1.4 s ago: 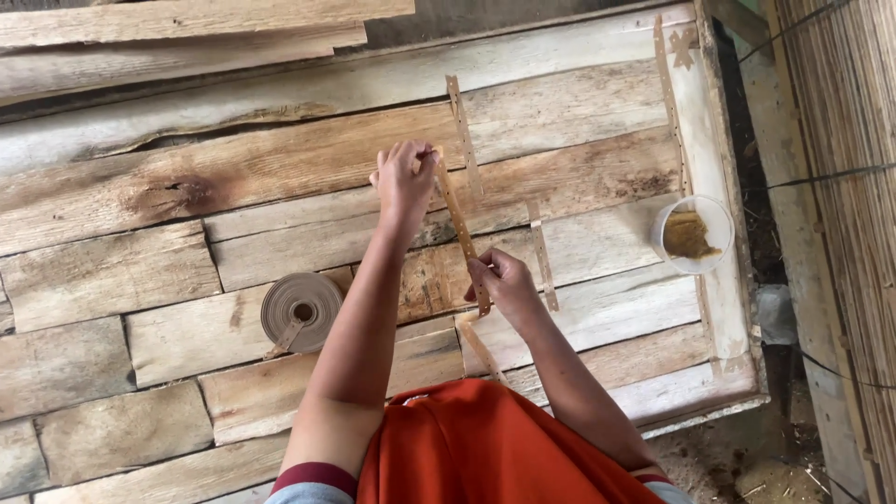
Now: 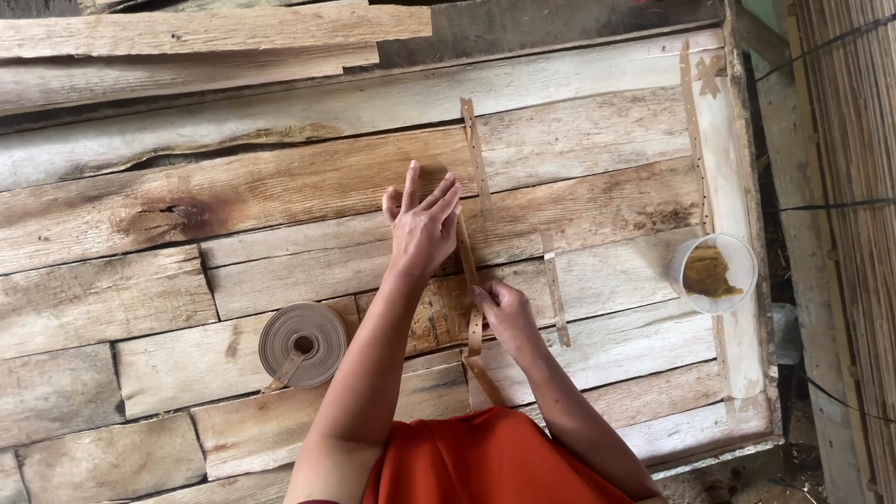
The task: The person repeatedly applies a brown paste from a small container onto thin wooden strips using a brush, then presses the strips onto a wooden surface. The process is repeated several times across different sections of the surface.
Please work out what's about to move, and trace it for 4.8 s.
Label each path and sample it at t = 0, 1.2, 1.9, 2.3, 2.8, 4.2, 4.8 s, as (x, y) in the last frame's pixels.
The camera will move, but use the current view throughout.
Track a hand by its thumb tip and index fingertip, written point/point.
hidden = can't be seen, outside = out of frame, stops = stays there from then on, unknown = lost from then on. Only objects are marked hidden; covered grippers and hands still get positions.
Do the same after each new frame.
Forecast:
brown perforated paper tape strip: (472, 277) (471, 307) (469, 324) (467, 328) (480, 329) (576, 217) (567, 206)
left hand: (455, 206)/(460, 187) (474, 245)/(459, 191) (473, 258)/(468, 221) (476, 275)/(468, 221) (478, 292)/(467, 221) (476, 290)/(454, 209) (475, 288)/(449, 207)
right hand: (473, 289)/(474, 300) (470, 296)/(469, 306) (467, 292)/(468, 306) (472, 294)/(474, 308) (474, 296)/(473, 306) (443, 185)/(488, 159) (445, 215)/(492, 177)

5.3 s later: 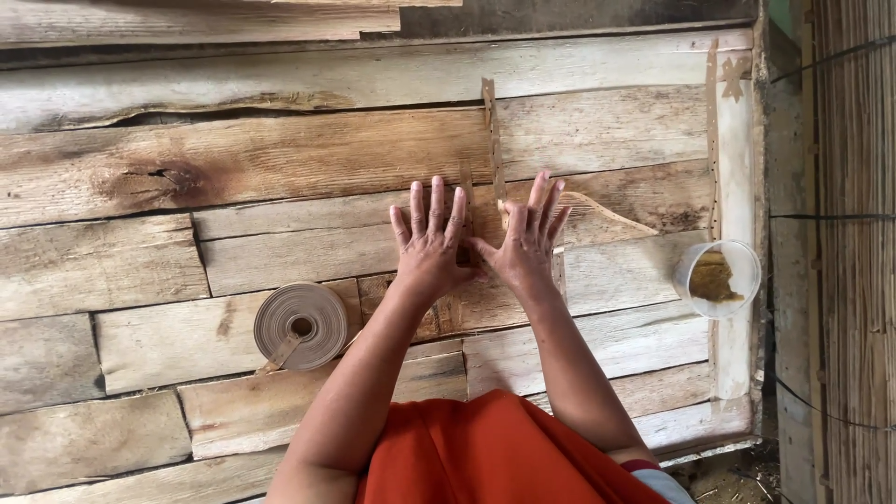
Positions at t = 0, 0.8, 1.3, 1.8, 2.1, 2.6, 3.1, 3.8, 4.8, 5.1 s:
brown perforated paper tape strip: (584, 200) (590, 198) (581, 178) (590, 185) (586, 189) (595, 225) (597, 403) (719, 394) (685, 380) (648, 365)
clear plastic cup with brown contents: (717, 279) (717, 279) (717, 279) (717, 279) (717, 279) (717, 279) (717, 279) (728, 282) (614, 372) (614, 372)
left hand: (479, 279)/(460, 190) (484, 258)/(455, 195) (484, 259)/(462, 194) (459, 248)/(466, 196) (457, 245)/(467, 196) (446, 256)/(467, 197) (577, 418)/(578, 419) (718, 413)/(716, 414) (647, 429)/(648, 424) (609, 427)/(610, 429)
right hand: (464, 241)/(504, 213) (459, 195)/(507, 173) (449, 148)/(500, 126) (471, 223)/(510, 191) (461, 260)/(512, 224) (472, 304)/(510, 281) (606, 430)/(620, 418) (761, 317)/(772, 307) (704, 372)/(696, 371) (691, 322)/(679, 318)

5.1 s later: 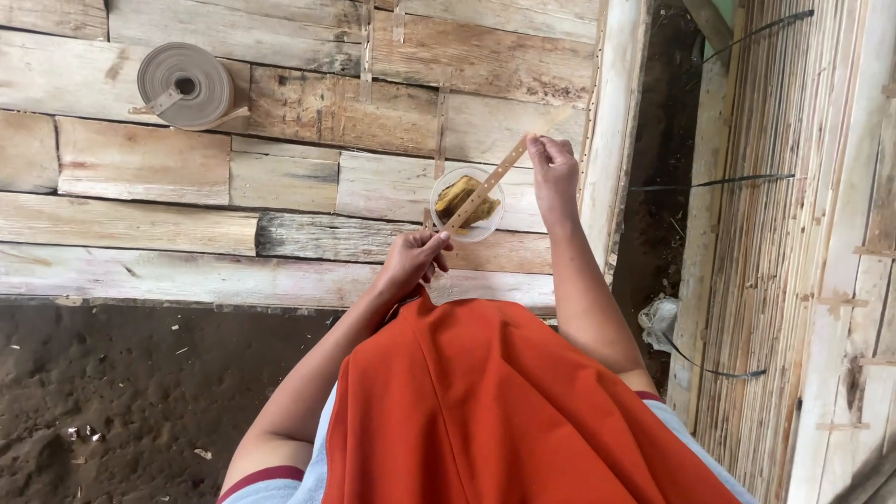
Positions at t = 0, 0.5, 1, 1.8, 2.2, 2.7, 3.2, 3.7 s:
brown perforated paper tape strip: (490, 182) (494, 179) (467, 202) (415, 227) (348, 212) (308, 233) (325, 206) (328, 192)
left hand: (447, 236)/(453, 247) (447, 225)/(450, 242) (439, 228)/(442, 248) (423, 261)/(433, 246) (319, 194)/(363, 183) (311, 195)/(333, 189) (319, 164)/(325, 160) (333, 130)/(334, 129)
right hand: (527, 138)/(525, 145) (469, 251)/(448, 207) (479, 247)/(451, 202) (421, 177)/(404, 167) (336, 196)/(345, 178) (325, 232)/(345, 212) (320, 222)/(318, 223) (316, 212)/(314, 224)

